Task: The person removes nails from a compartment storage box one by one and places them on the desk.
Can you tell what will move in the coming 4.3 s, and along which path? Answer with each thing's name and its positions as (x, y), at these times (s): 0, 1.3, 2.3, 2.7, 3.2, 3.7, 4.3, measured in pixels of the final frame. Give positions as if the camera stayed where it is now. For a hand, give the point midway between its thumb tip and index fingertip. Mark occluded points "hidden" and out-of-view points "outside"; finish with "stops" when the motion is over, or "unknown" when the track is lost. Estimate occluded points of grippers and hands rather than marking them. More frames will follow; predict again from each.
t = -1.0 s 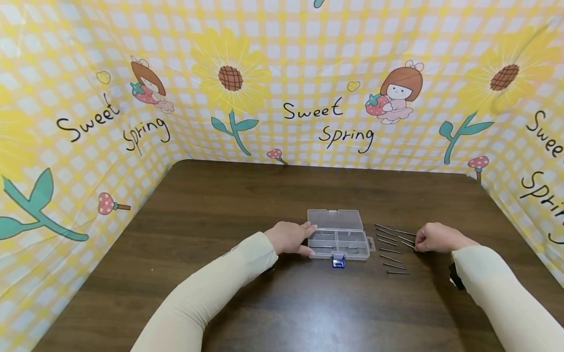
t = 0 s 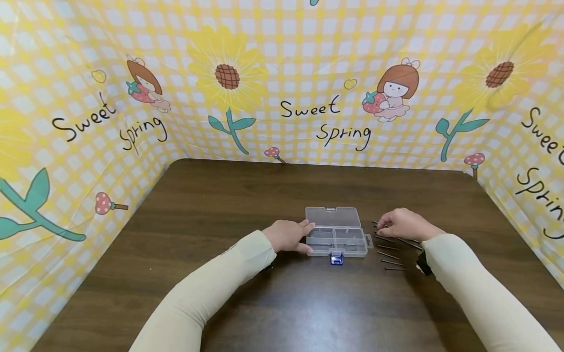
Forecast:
long steel nail: hidden hidden hidden hidden hidden (320, 239) (344, 232)
right hand: (366, 232) (310, 243) (315, 246) (313, 244) (313, 244) (316, 239) (341, 234)

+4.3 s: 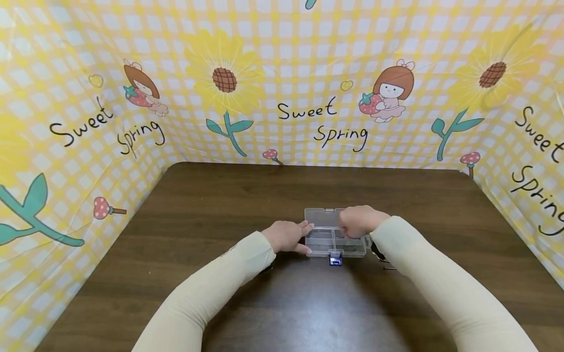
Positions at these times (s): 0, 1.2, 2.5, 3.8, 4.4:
long steel nail: (343, 233) (414, 241) (405, 251) (412, 254) (412, 254)
right hand: (339, 235) (406, 245) (401, 250) (366, 239) (335, 245)

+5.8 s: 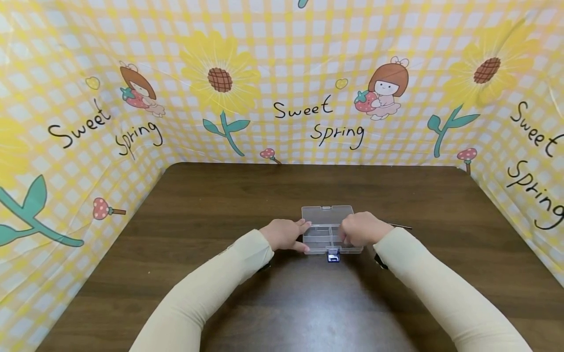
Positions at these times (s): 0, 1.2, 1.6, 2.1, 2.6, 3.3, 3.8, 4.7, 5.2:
small steel nail: (343, 242) hidden (422, 227) (422, 229) (422, 231) hidden hidden (424, 233) (424, 233)

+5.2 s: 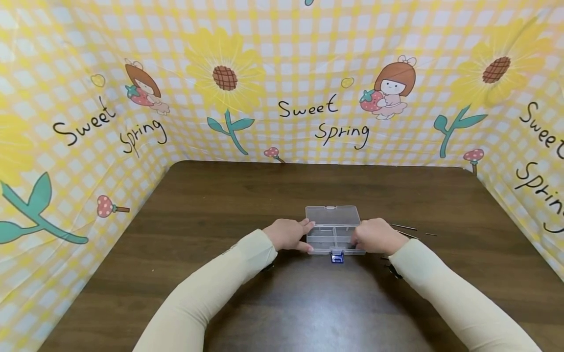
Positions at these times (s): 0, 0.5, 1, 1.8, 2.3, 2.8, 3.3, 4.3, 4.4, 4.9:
small steel nail: hidden hidden (351, 243) (354, 237) (377, 229) (407, 233) (437, 237) (433, 237) hidden hidden
right hand: (351, 244) (349, 244) (349, 244) (350, 238) (376, 228) unknown

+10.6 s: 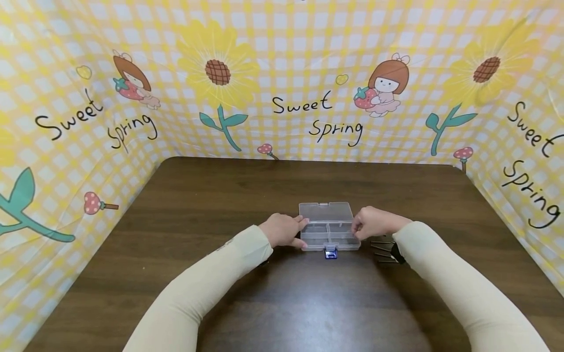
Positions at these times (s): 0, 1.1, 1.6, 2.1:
small steel nail: (354, 233) hidden (425, 240) hidden

